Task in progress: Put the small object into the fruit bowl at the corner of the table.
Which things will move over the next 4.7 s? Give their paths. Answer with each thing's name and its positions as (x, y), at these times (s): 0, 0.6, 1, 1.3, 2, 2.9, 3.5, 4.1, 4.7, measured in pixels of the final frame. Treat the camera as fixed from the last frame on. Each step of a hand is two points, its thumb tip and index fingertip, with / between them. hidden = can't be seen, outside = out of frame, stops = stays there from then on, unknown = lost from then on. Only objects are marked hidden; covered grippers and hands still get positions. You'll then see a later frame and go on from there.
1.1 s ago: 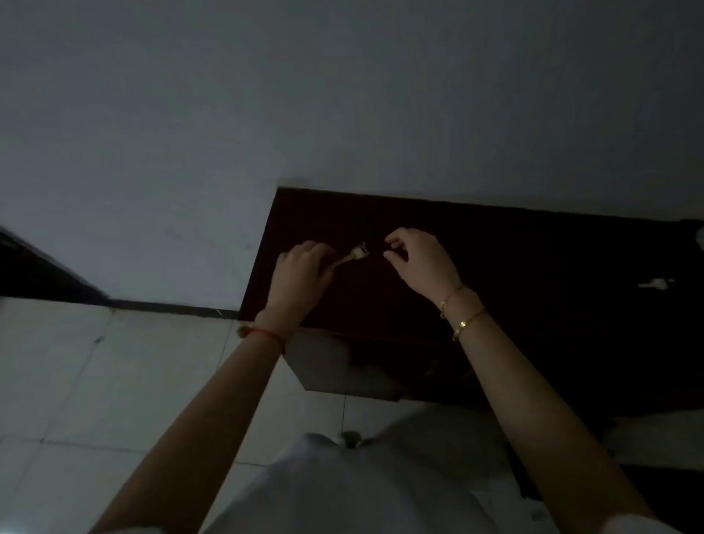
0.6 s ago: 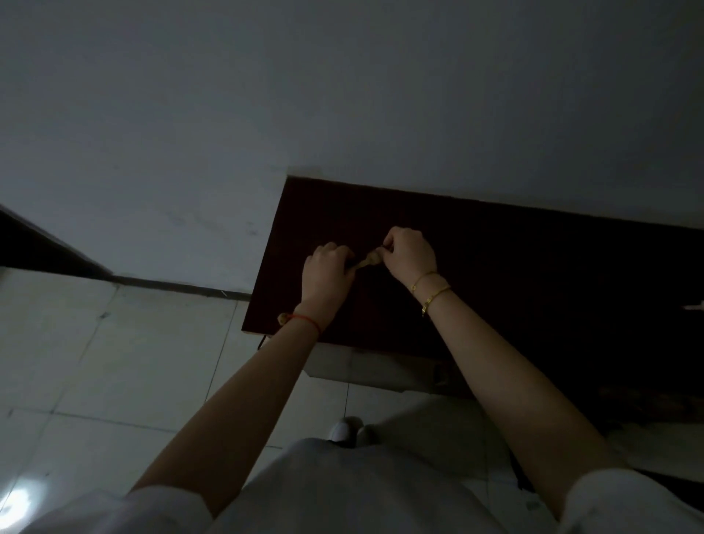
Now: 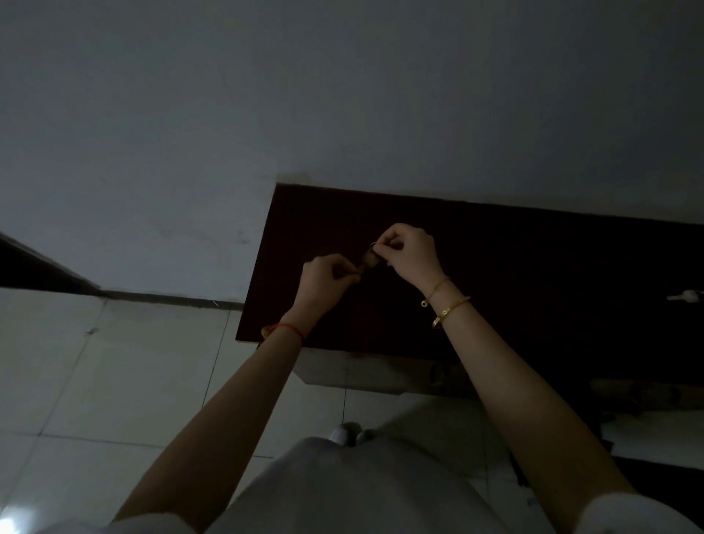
brass key with ring: (368, 261) (427, 289) (500, 348) (573, 400) outside outside outside outside hidden
left hand: (356, 278)/(354, 271) (413, 315)/(412, 306) (479, 371)/(482, 364) (548, 414)/(552, 412) outside outside outside outside outside
right hand: (376, 246)/(378, 247) (441, 277)/(442, 277) (520, 336)/(521, 338) (599, 390)/(597, 391) outside outside outside outside outside

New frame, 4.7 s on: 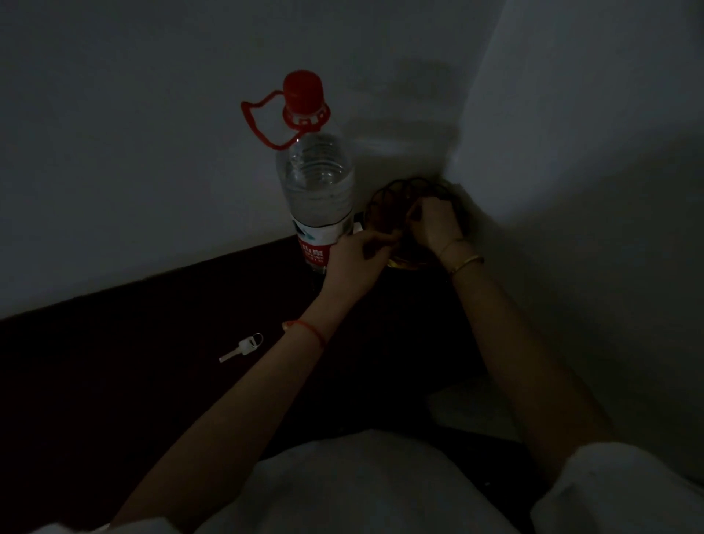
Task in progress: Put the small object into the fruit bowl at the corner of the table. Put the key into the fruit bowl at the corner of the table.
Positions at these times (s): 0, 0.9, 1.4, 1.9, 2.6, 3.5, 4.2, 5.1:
silver key with ring: (243, 348) (243, 348) (243, 348) (243, 348) (245, 349) (245, 344) (365, 330) (409, 231)
left hand: (386, 247)/(392, 239) (272, 313)/(280, 301) (156, 368)/(165, 346) (156, 372)/(168, 352) (225, 359)/(224, 352) (234, 372)/(239, 358) (355, 363)/(358, 347) (397, 249)/(396, 239)
right hand: (412, 216)/(409, 218) (371, 298)/(371, 285) (261, 338)/(262, 323) (254, 343)/(261, 335) (257, 338)/(273, 340) (251, 334)/(254, 325) (375, 321)/(381, 308) (419, 217)/(414, 207)

